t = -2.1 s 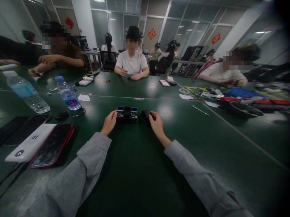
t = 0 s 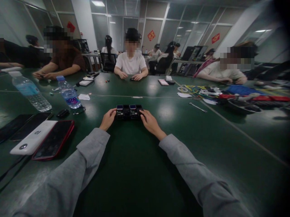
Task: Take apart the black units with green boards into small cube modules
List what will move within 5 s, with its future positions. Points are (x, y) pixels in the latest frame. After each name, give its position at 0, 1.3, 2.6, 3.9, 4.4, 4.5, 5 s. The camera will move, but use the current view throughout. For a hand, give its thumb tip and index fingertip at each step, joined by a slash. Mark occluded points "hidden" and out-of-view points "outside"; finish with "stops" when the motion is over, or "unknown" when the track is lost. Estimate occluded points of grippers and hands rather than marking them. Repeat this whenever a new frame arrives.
black plastic case: (139, 112) (139, 112) (139, 112) (144, 113) (177, 127) (185, 130) (249, 157)
left hand: (115, 112)/(117, 109) (126, 121)/(130, 114) (111, 116)/(114, 112) stops
right hand: (142, 116)/(139, 111) (136, 122)/(133, 114) (139, 118)/(140, 110) (145, 112)/(150, 108) unknown

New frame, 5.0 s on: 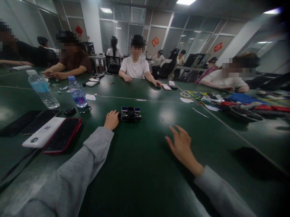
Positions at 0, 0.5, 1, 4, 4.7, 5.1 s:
black plastic case: (256, 162) (256, 162) (256, 162) (256, 162) (193, 140) (178, 134)
green circuit board with small display: (138, 114) (139, 115) (141, 116) hidden hidden (180, 131)
right hand: (170, 138)/(173, 126) (139, 122)/(140, 118) (142, 121)/(144, 118) unknown

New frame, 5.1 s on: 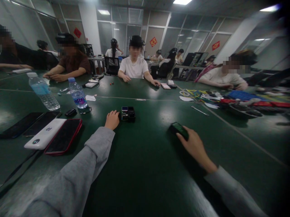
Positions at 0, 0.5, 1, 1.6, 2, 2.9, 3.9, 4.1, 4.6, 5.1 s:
black plastic case: (179, 133) (126, 136) stops
black plastic case: (131, 114) (131, 114) (132, 113) (133, 114) (133, 114) (133, 114) (136, 114) (136, 114) (137, 113) (141, 115)
green circuit board with small display: (180, 129) (126, 134) stops
left hand: (117, 116)/(119, 112) (117, 117)/(120, 112) (120, 116)/(122, 113) (122, 116)/(124, 114) (126, 119)/(123, 108) (127, 120)/(123, 108) (119, 113)/(119, 109) (121, 116)/(121, 112) stops
right hand: (180, 133)/(183, 127) (138, 123)/(134, 118) (134, 124)/(132, 114) (135, 124)/(133, 116) (135, 123)/(133, 116) (135, 124)/(133, 116) (136, 122)/(136, 117) (135, 124)/(133, 115) (137, 123)/(135, 117) (144, 117)/(144, 113)

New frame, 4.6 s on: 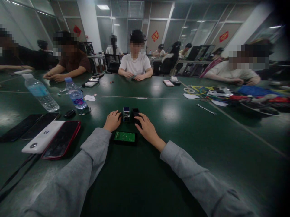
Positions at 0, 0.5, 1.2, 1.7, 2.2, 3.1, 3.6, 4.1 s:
black plastic case: (136, 115) (141, 116) (141, 116) (227, 145) (277, 168) stops
green circuit board with small display: (126, 115) (126, 115) (126, 115) (126, 115) (127, 114) (134, 116) (135, 117) (135, 118)
right hand: (137, 124)/(135, 118) (145, 118)/(145, 113) (140, 119)/(145, 113) (225, 149)/(229, 138) (232, 148)/(246, 132) (136, 121)/(135, 116) (140, 117)/(138, 115) (139, 117)/(137, 115)

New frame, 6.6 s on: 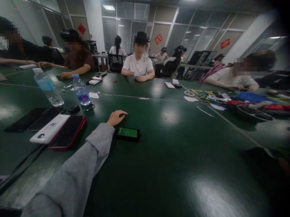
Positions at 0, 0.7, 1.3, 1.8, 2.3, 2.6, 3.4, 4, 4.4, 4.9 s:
black plastic case: (263, 163) (263, 163) (206, 132) (185, 120) (128, 115) (128, 115) (131, 117) stops
green circuit board with small display: hidden hidden hidden (187, 117) (127, 114) (128, 114) (130, 116) stops
left hand: (124, 116)/(127, 114) (124, 116)/(127, 114) (124, 116)/(127, 114) (125, 115)/(127, 113) (124, 110)/(124, 108) (126, 113)/(125, 108) (128, 115)/(127, 111) (129, 118)/(127, 111) stops

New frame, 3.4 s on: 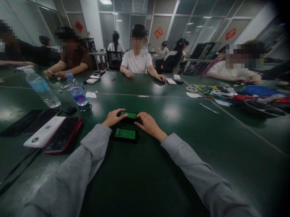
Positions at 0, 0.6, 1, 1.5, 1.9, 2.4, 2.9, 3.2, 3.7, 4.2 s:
right hand: (136, 123)/(137, 118) (137, 122)/(136, 117) (136, 122)/(137, 117) (135, 122)/(138, 112) (138, 121)/(138, 113) (141, 121)/(137, 113) stops

